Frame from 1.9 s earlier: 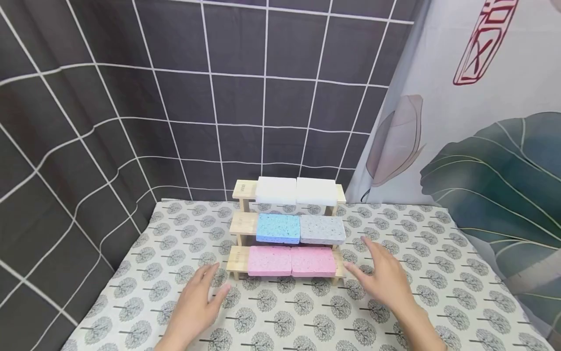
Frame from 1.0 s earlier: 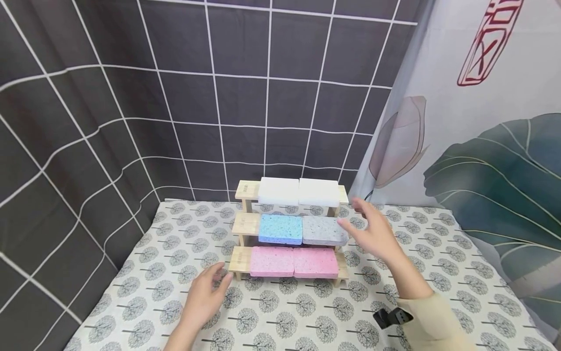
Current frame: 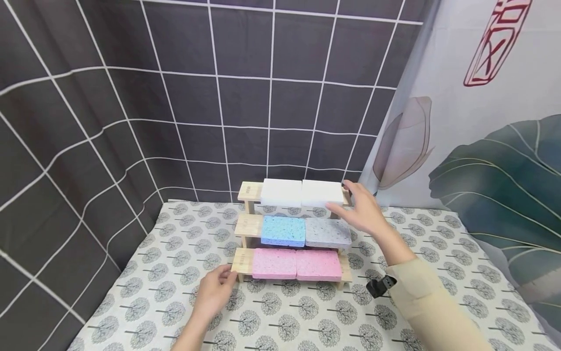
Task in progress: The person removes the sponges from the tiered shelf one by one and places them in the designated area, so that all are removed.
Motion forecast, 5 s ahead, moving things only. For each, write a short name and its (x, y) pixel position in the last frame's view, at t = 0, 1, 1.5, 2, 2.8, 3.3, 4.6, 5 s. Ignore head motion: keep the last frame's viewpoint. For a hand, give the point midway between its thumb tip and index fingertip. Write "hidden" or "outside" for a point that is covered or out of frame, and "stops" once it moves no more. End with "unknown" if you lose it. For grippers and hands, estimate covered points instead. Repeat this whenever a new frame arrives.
white sponge: (323, 193) (323, 193) (333, 192) (348, 197) (374, 201) (381, 209) (369, 242) (369, 244)
right hand: (339, 192) (333, 191) (342, 190) (355, 197) (385, 200) (393, 209) (376, 241) (378, 244)

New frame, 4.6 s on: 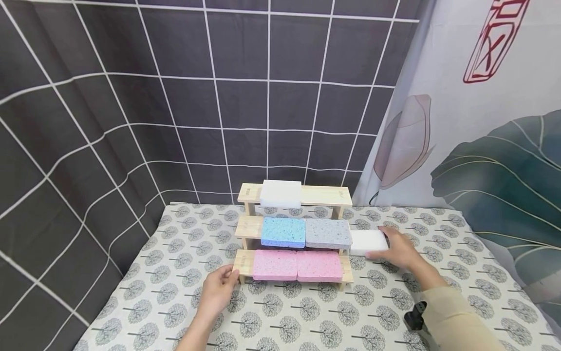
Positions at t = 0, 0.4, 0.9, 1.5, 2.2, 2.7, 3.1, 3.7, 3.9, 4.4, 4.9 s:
white sponge: (280, 193) (280, 193) (280, 193) (280, 193) (280, 193) (280, 193) (280, 193) (281, 193) (284, 192) (304, 189) (321, 192)
right hand: (378, 241) (380, 244) (384, 224) (373, 204) (348, 188) (321, 185) (304, 185) (294, 192) (296, 192) (316, 189) (334, 190)

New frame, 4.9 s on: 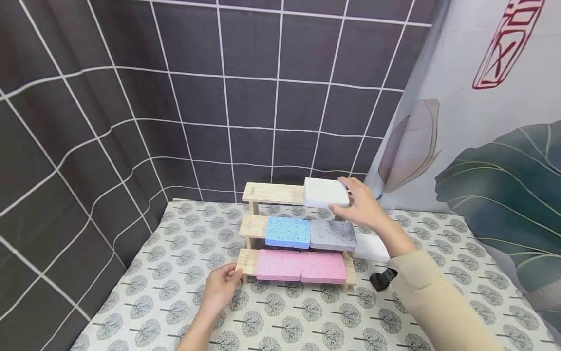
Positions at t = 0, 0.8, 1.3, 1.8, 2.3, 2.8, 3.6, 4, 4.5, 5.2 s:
white sponge: (326, 193) (355, 194) (375, 196) (393, 204) (401, 221) (411, 234) (419, 247) (423, 249) (428, 245) (428, 245)
right hand: (339, 192) (368, 193) (389, 196) (406, 204) (413, 221) (420, 236) (429, 249) (431, 250) (432, 234) (401, 221)

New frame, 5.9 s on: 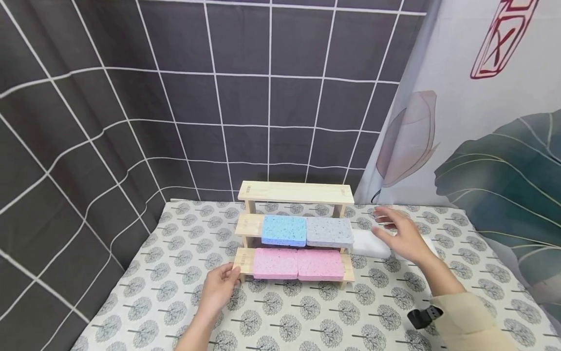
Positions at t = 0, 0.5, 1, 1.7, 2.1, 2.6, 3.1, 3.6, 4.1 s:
gray speckled sponge: (330, 231) (330, 231) (330, 231) (331, 231) (336, 230) (350, 232) (368, 236) (384, 245) (376, 265)
right hand: (378, 218) (364, 221) (353, 227) (343, 230) (349, 231) (364, 234) (385, 238) (400, 249) (392, 268)

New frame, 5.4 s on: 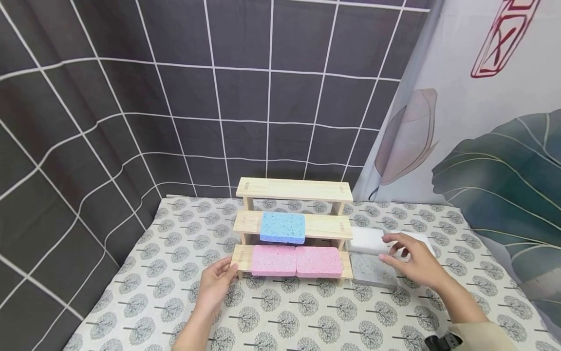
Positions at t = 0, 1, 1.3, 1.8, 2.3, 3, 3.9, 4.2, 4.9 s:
blue speckled sponge: (282, 227) (282, 227) (282, 227) (282, 227) (282, 227) (283, 228) (292, 226) (301, 227) (324, 231)
right hand: (387, 249) (351, 225) (343, 223) (325, 223) (312, 223) (300, 225) (303, 227) (312, 227) (336, 232)

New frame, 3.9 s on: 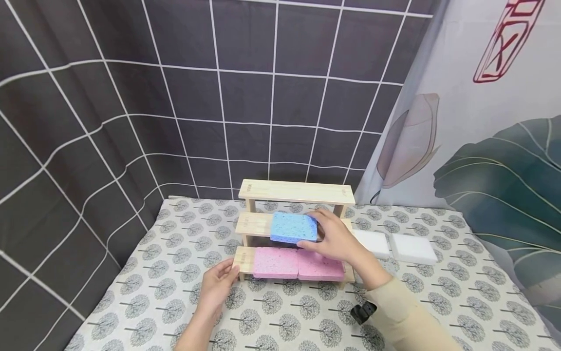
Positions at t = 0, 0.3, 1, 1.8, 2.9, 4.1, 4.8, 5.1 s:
blue speckled sponge: (294, 228) (303, 229) (326, 233) (351, 238) (387, 245) (420, 266) (425, 278) (425, 278)
right hand: (305, 229) (314, 229) (338, 234) (365, 238) (401, 249) (436, 271) (441, 282) (441, 281)

